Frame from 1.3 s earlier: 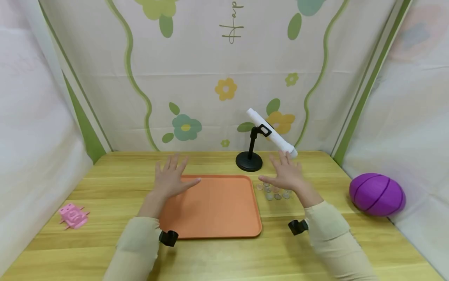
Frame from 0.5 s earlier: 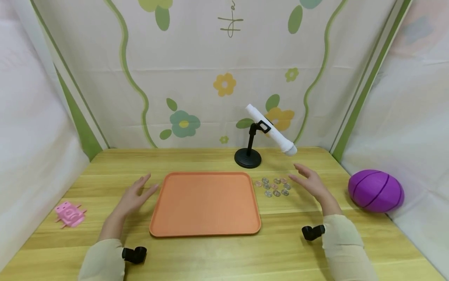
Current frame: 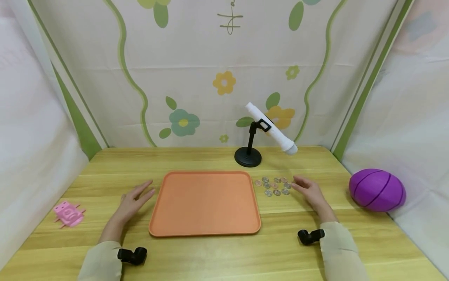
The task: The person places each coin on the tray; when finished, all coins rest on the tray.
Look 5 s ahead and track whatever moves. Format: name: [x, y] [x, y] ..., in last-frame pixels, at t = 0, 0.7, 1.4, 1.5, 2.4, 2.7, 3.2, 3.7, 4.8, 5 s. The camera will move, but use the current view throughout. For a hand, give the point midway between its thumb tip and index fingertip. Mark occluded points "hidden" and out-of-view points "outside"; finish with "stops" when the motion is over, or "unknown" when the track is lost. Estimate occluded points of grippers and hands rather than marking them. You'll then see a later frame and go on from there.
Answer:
silver coin: [288, 185] [288, 185] [288, 185] [288, 185] [287, 185] [288, 185] [288, 185] [288, 180] [233, 166] [219, 166]
left hand: [149, 188] [155, 195] stops
right hand: [295, 181] [290, 185] [290, 185] [290, 185] [290, 187] [290, 186] [290, 185] [291, 179] [234, 165] [219, 166]

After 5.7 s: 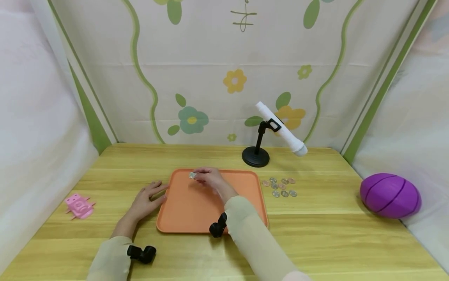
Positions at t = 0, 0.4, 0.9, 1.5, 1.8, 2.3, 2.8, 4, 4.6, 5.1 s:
silver coin: [193, 175] [184, 180] [179, 185] stops
right hand: [192, 175] [183, 179] [178, 184] [177, 187] [177, 187] [179, 186] [182, 182] [253, 161] [293, 176] [300, 189]

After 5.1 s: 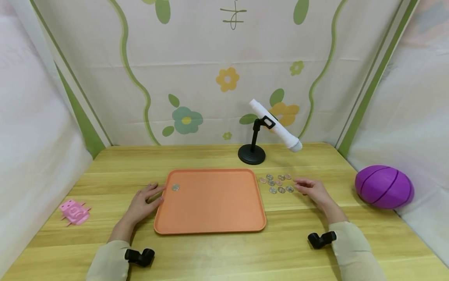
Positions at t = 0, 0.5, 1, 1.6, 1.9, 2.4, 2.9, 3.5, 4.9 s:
silver coin: [290, 189] [290, 189] [290, 189] [290, 189] [290, 188] [290, 188] [283, 179] [249, 165] [190, 181]
right hand: [296, 185] [291, 188] [290, 190] [291, 190] [292, 190] [290, 188] [283, 179] [249, 164] [189, 180]

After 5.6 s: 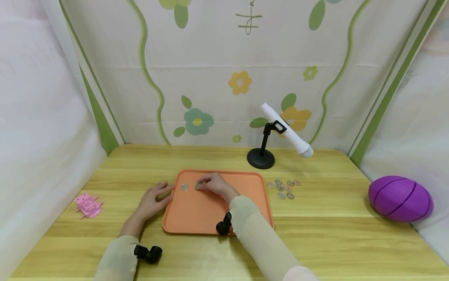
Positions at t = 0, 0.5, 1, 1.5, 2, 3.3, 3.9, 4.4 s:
right hand: [198, 185] [199, 184] [215, 173] [246, 169] [280, 176] [292, 195] stops

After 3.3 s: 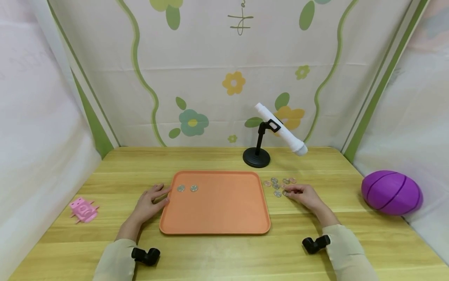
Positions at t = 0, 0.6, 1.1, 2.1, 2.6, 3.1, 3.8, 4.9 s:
silver coin: [286, 193] [286, 193] [286, 193] [287, 191] [266, 177] [236, 169] [210, 183] [206, 188]
right hand: [287, 193] [287, 193] [287, 194] [286, 191] [266, 176] [235, 168] [209, 181] [207, 185]

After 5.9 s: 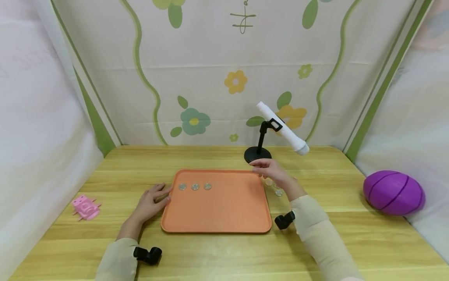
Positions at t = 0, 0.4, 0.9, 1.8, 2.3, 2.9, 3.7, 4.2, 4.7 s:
silver coin: [279, 192] [279, 192] [279, 192] [279, 192] [279, 193] [280, 194] [282, 192] [270, 180] [237, 169]
right hand: [252, 167] [271, 173] [282, 186] [279, 194] [280, 195] [281, 195] [281, 193] [269, 179] [236, 170]

